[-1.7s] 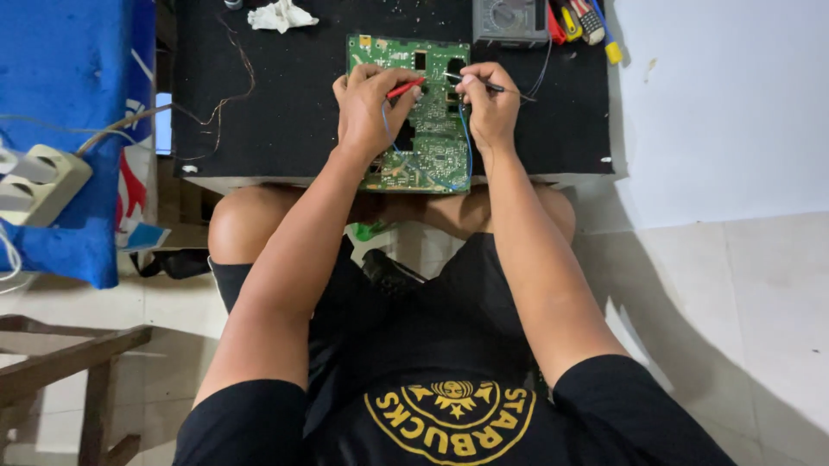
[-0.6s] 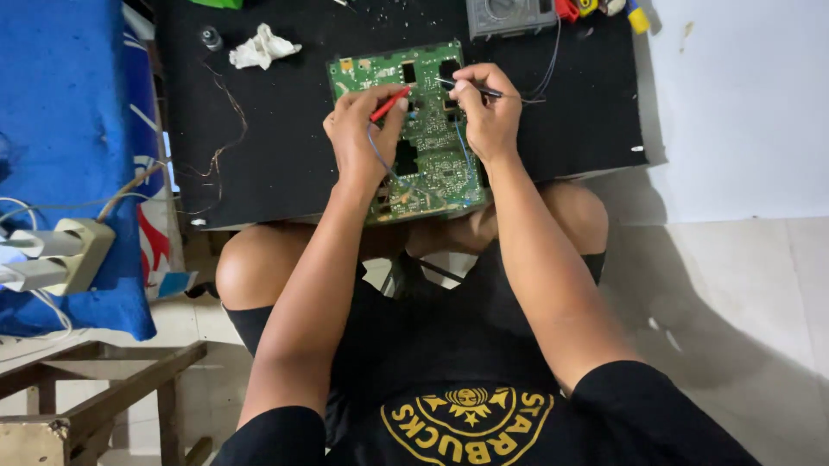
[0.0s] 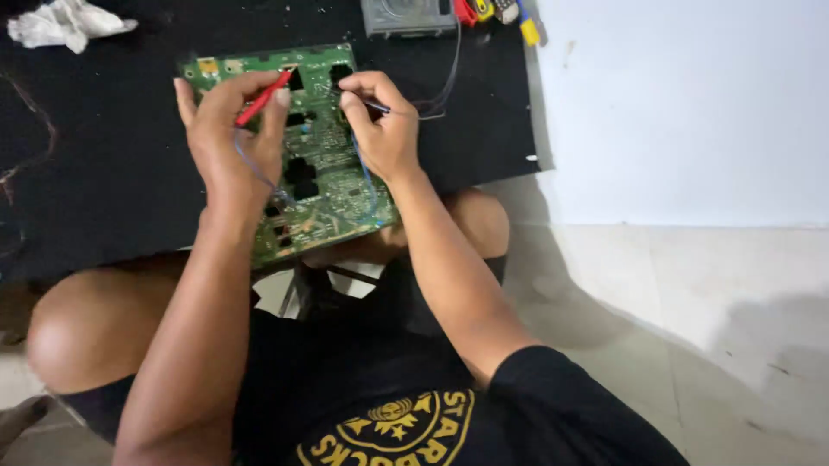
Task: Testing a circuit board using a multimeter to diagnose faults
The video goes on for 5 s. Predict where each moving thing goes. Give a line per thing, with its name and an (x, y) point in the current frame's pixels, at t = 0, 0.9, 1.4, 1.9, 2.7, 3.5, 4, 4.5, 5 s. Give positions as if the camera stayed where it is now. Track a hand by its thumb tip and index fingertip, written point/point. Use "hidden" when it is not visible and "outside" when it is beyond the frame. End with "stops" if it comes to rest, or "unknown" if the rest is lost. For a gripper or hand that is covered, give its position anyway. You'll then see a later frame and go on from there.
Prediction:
red multimeter probe: (263, 98) (291, 103) (294, 106) stops
left hand: (287, 91)/(287, 84) (306, 97)/(302, 91) (308, 100)/(304, 94) (306, 103)/(306, 98) stops

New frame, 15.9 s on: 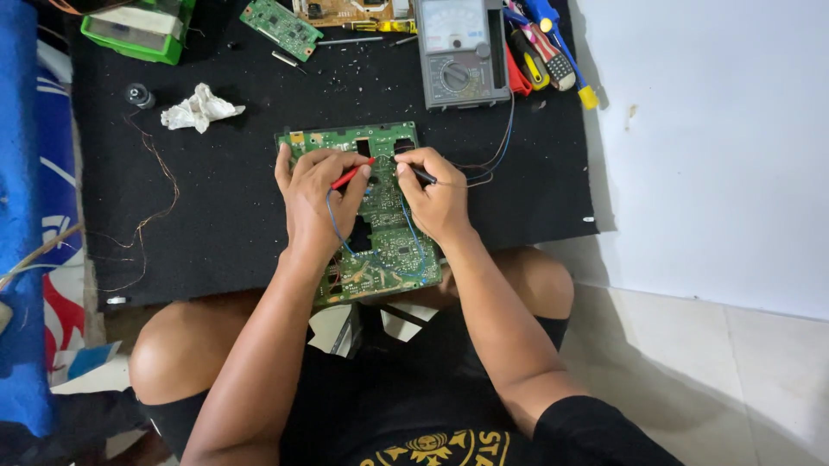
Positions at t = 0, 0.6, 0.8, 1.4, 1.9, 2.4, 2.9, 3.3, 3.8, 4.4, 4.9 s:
right hand: (402, 165)/(396, 161) (407, 164)/(403, 159) (414, 161)/(411, 155) (412, 164)/(411, 154) (407, 165)/(402, 152) (410, 166)/(401, 158) (408, 166)/(399, 157) (407, 165)/(398, 156) (409, 162)/(402, 148) (407, 163)/(401, 149) (416, 159)/(410, 146)

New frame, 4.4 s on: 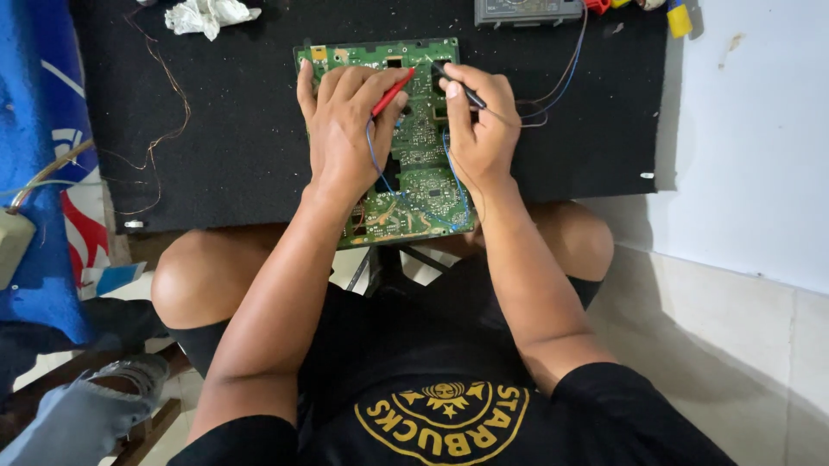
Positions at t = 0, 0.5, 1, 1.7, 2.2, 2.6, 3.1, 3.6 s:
right hand: (450, 88)/(444, 69) (461, 83)/(455, 66) (457, 84)/(449, 67) (454, 84)/(448, 68) (455, 85)/(447, 69) (457, 85)/(448, 69) (456, 84)/(448, 70) (467, 84)/(457, 75)

